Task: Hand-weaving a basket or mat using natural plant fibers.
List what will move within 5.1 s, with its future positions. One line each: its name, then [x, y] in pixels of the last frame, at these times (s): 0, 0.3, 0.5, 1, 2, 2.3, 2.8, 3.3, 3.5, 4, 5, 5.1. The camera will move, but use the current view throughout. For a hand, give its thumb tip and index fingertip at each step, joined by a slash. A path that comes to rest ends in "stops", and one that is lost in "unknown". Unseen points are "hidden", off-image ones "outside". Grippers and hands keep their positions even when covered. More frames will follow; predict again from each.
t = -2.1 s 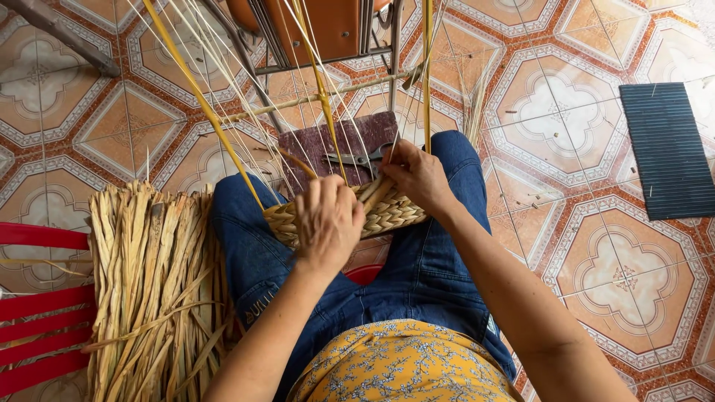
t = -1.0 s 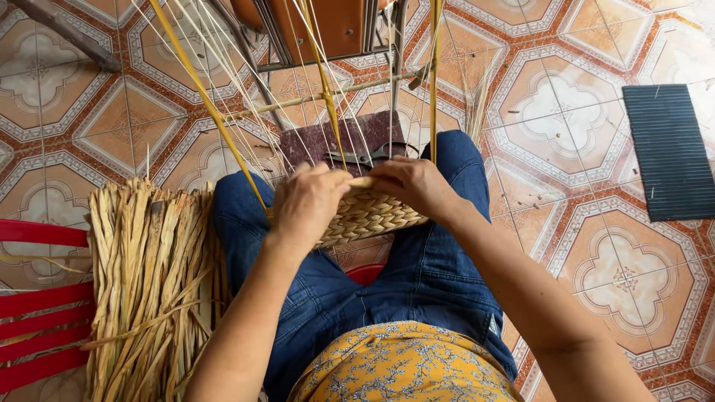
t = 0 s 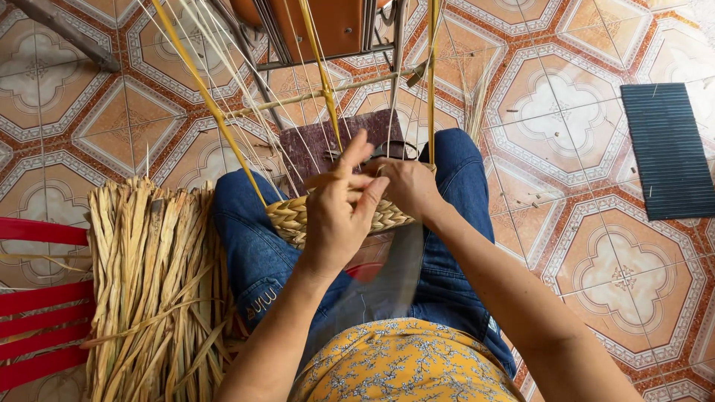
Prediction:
short tan fiber strand: [355, 181] [336, 191] [291, 216] [353, 183] [326, 229] [326, 302] [330, 170] [328, 151] [327, 152] [355, 149] [307, 193] [312, 191]
left hand: [379, 182]/[367, 141] [344, 192]/[336, 188] [370, 208]/[363, 178] [353, 192]/[344, 184] [327, 198]/[325, 197] [357, 218]/[351, 184] [351, 198]/[341, 194] [340, 175]/[340, 163] [344, 180]/[344, 178] [342, 161]/[337, 152] [300, 197]/[292, 184] [311, 198]/[315, 191]
right hand: [379, 179]/[372, 165] [377, 172]/[381, 167] [378, 167]/[382, 161] [363, 189]/[361, 176] [360, 180]/[362, 174] [366, 169]/[368, 165] [351, 186]/[357, 177] [359, 175]/[365, 163] [360, 170]/[367, 158] [354, 177]/[358, 179] [340, 195]/[337, 184] [342, 192]/[339, 181]

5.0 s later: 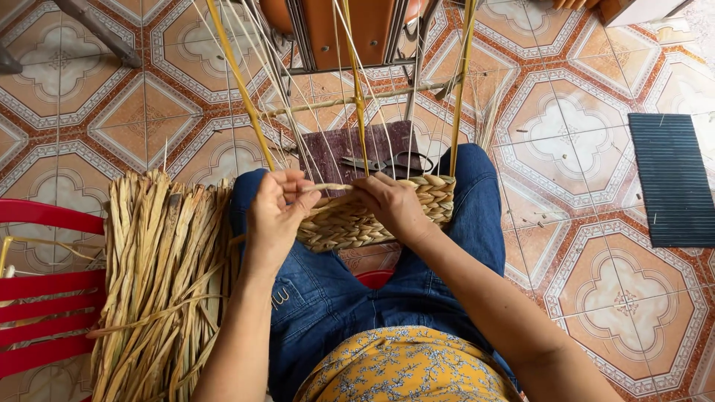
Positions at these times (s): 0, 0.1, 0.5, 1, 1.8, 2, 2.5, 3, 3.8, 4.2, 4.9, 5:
short tan fiber strand: [326, 189] [330, 188] [351, 170] [328, 245] [327, 181] [313, 184] [282, 197] [296, 205] [300, 208] [296, 215] [314, 190] [294, 201]
left hand: [320, 192]/[314, 179] [329, 194]/[333, 187] [352, 185]/[354, 185] [318, 198]/[311, 202] [335, 193]/[322, 185] [334, 190]/[334, 196] [322, 200]/[321, 198] [278, 196]/[286, 186] [284, 189]/[290, 183] [324, 222]/[316, 214] [323, 194]/[313, 189] [319, 195]/[309, 191]
right hand: [357, 194]/[356, 182] [360, 190]/[358, 180] [368, 187]/[368, 181] [357, 189]/[359, 184] [345, 190]/[348, 184] [349, 187]/[350, 178] [345, 189]/[350, 189] [427, 175]/[425, 157] [424, 178]/[426, 154] [375, 188]/[372, 168] [342, 193]/[340, 183] [345, 185]/[344, 177]

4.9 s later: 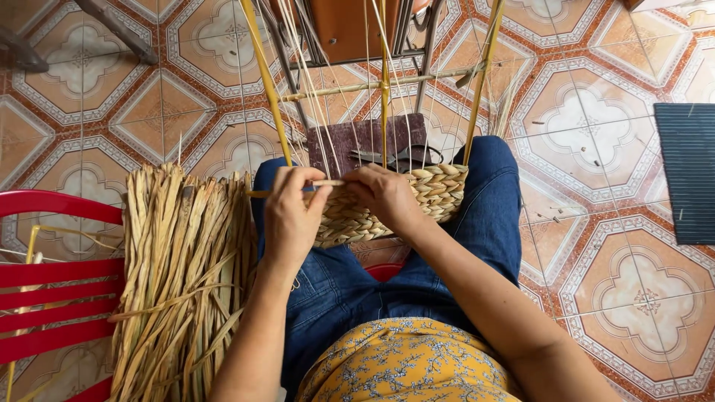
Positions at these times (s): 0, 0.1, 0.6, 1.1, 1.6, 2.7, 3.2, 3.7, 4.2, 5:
black-handled scissors: [397, 157] [397, 157] [397, 157] [397, 157] [397, 157] [397, 157] [396, 153] [398, 149] [542, 122] [492, 215]
short tan fiber strand: [322, 184] [302, 195] [320, 208] [319, 215] [304, 219] [336, 183] hidden hidden hidden hidden
long dried fiber strand with dark end: hidden hidden hidden hidden [184, 259] [245, 267] [245, 264] [234, 276] [238, 276] [300, 248]
left hand: [330, 187]/[321, 182] [326, 189]/[317, 185] [348, 185]/[341, 179] [288, 193]/[288, 188] [191, 222]/[182, 223] [333, 190]/[329, 191] [333, 188]/[332, 186] [322, 191]/[323, 179] [323, 193]/[324, 167] [423, 197]/[422, 179]
right hand: [350, 187]/[348, 176] [352, 178]/[352, 171] [348, 184]/[352, 178] [345, 180]/[346, 176] [355, 184]/[348, 178] [380, 174]/[373, 166] [429, 151]/[421, 136] [422, 153]/[421, 140] [514, 168]/[525, 137] [477, 245]/[476, 218]

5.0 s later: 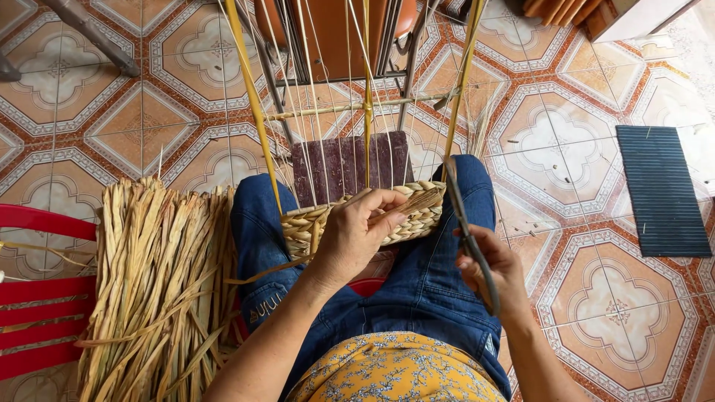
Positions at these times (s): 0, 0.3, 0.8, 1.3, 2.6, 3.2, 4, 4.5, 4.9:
black-handled scissors: [468, 234] [506, 186] [385, 163] [371, 173] stops
short tan fiber strand: hidden hidden hidden [300, 222] hidden [277, 179] [266, 212] stops
long dried fiber strand with dark end: [279, 268] [269, 266] [196, 283] [158, 268] [221, 291] [206, 331] [280, 235] stops
left hand: [402, 216]/[401, 198] [376, 210]/[378, 197] [290, 211]/[292, 194] [280, 218]/[274, 204] [322, 227]/[316, 199] [307, 212]/[299, 207] [290, 209]/[282, 210] stops
right hand: [456, 263]/[455, 235] [492, 190]/[500, 175] [405, 167]/[393, 151] [479, 116]/[471, 112] [329, 186]/[335, 184] [313, 200]/[317, 194] [379, 190]/[377, 170] [447, 184]/[449, 162] [451, 183]/[455, 163]

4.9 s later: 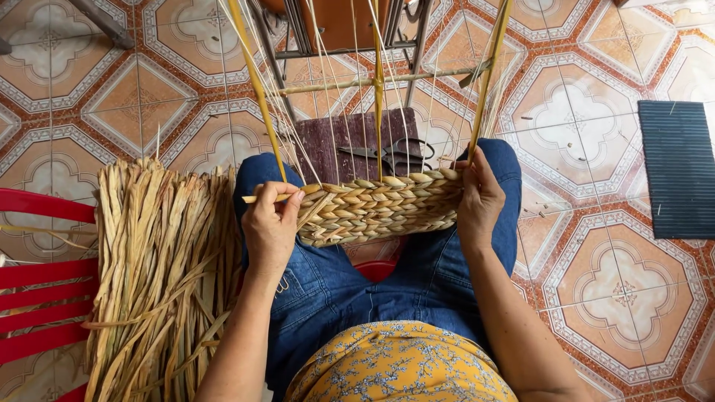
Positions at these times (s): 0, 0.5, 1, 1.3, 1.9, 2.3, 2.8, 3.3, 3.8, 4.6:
short tan fiber strand: [281, 195] [282, 193] [278, 192] [283, 194] [292, 196] [290, 199] [287, 183] [284, 168] [269, 195] [267, 191]
long dried fiber strand with dark end: [307, 214] [307, 214] [238, 244] [202, 260] [166, 170] [160, 214] [183, 257] [264, 242] [254, 257] [239, 270]
left hand: [300, 192]/[292, 194] [293, 201]/[292, 189] [315, 204]/[303, 192] [299, 197]/[296, 193] [272, 159]/[284, 168] [292, 198]/[269, 170] [286, 209]/[285, 197] [275, 182]/[290, 171] [251, 193]/[257, 186] [179, 215]/[178, 216]
right hand: [468, 168]/[472, 147] [467, 168]/[471, 147] [332, 191]/[321, 173] [310, 196]/[309, 182] [321, 177]/[322, 171] [306, 188]/[303, 182] [300, 192]/[302, 181] [297, 178]/[302, 173] [300, 180]/[291, 173] [303, 184]/[293, 173]

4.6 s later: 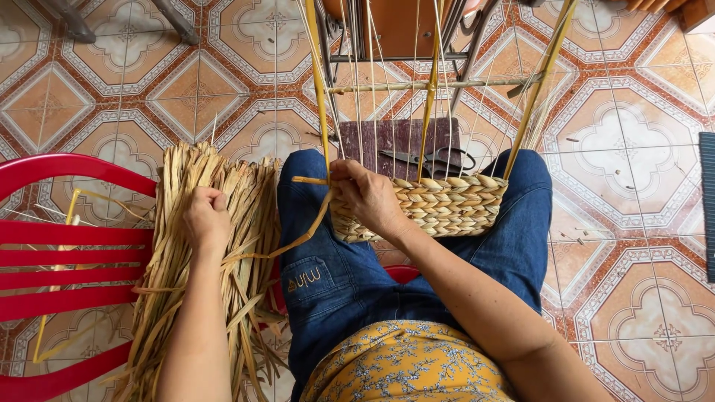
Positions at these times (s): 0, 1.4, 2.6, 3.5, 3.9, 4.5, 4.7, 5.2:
short tan fiber strand: [312, 181] [329, 181] hidden hidden hidden hidden hidden hidden
long dried fiber strand with dark end: [284, 249] [288, 249] [303, 241] [317, 138] [336, 138] [350, 138] [352, 139] [357, 146]
long yellowish fiber strand: [212, 240] [232, 227] [242, 218] [243, 223] [257, 205] [255, 202] [253, 205] [251, 211]
left hand: [220, 197]/[219, 197] [328, 180]/[331, 180] [359, 248]/[342, 244] [321, 179]/[324, 172] [322, 187]/[336, 178] [327, 180]/[336, 183] stops
right hand: [342, 179]/[334, 168] [346, 174]/[339, 154] [309, 188]/[327, 185] [302, 181]/[297, 176] [351, 171]/[355, 143] [348, 173]/[342, 163] [350, 177]/[350, 155] [357, 206]/[353, 183]

